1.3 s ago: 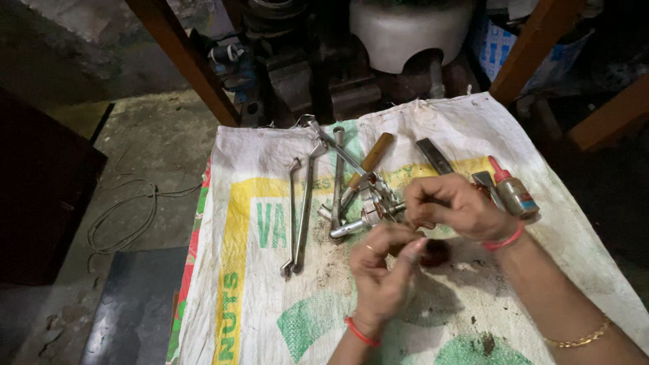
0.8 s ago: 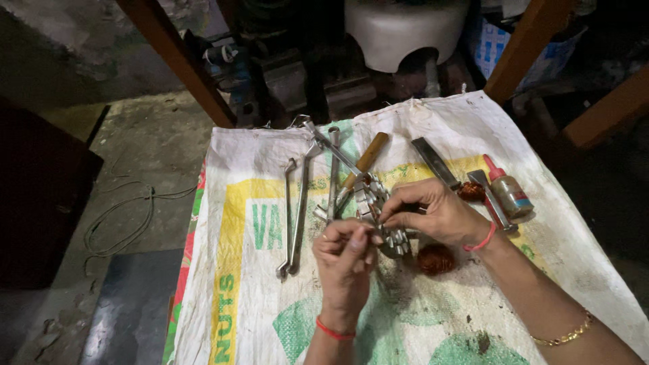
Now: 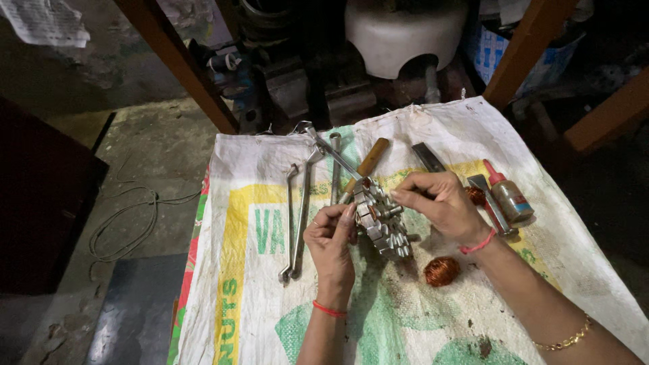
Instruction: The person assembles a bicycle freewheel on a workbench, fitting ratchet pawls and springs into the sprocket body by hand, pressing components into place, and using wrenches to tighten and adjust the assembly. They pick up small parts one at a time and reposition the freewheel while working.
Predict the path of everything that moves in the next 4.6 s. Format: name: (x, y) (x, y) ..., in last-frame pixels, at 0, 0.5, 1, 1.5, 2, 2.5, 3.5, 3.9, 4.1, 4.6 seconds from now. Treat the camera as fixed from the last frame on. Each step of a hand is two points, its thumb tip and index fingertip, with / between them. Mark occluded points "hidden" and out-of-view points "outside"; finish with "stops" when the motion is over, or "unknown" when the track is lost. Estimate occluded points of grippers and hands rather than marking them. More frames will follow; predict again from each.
thin copper wire strand: (375, 201) (390, 207) (441, 232) (399, 237) (371, 226) (376, 209) (411, 207) (433, 227) (411, 237) (373, 232)
left hand: (349, 211)/(352, 211) (330, 213)/(325, 206) (441, 244)/(436, 221) (407, 250)/(411, 250) (350, 227)/(357, 227) (347, 217)/(352, 218) (370, 231)/(366, 218) (436, 243)/(434, 233) (422, 245)/(424, 240) (351, 228)/(359, 231)
right hand: (398, 198)/(394, 201) (438, 204)/(451, 210) (460, 229)/(457, 233) (399, 235)/(384, 229) (390, 230)/(383, 224) (403, 199)/(396, 201) (440, 202)/(447, 207) (435, 220)/(436, 224) (402, 228)/(391, 227) (389, 234)/(386, 230)

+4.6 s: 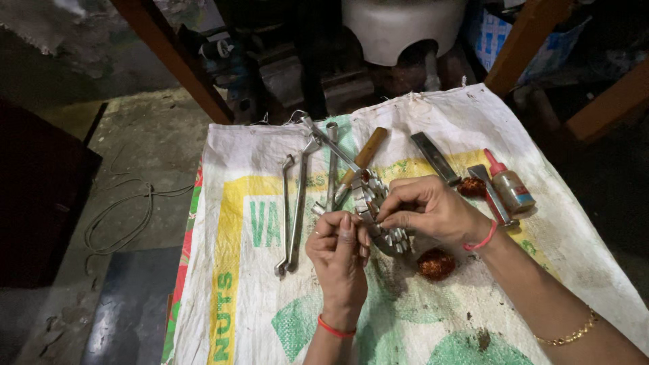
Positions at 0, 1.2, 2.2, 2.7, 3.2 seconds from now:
thin copper wire strand: (370, 223) (367, 210) (394, 190) (439, 196) (433, 202)
left hand: (347, 220)/(355, 222) (332, 210)/(338, 212) (331, 204)/(326, 199) (432, 218)/(431, 188) (438, 216)/(431, 202)
right hand: (387, 226)/(383, 222) (382, 215)/(378, 211) (442, 163)/(444, 178) (455, 179)/(459, 195) (448, 159)/(444, 181)

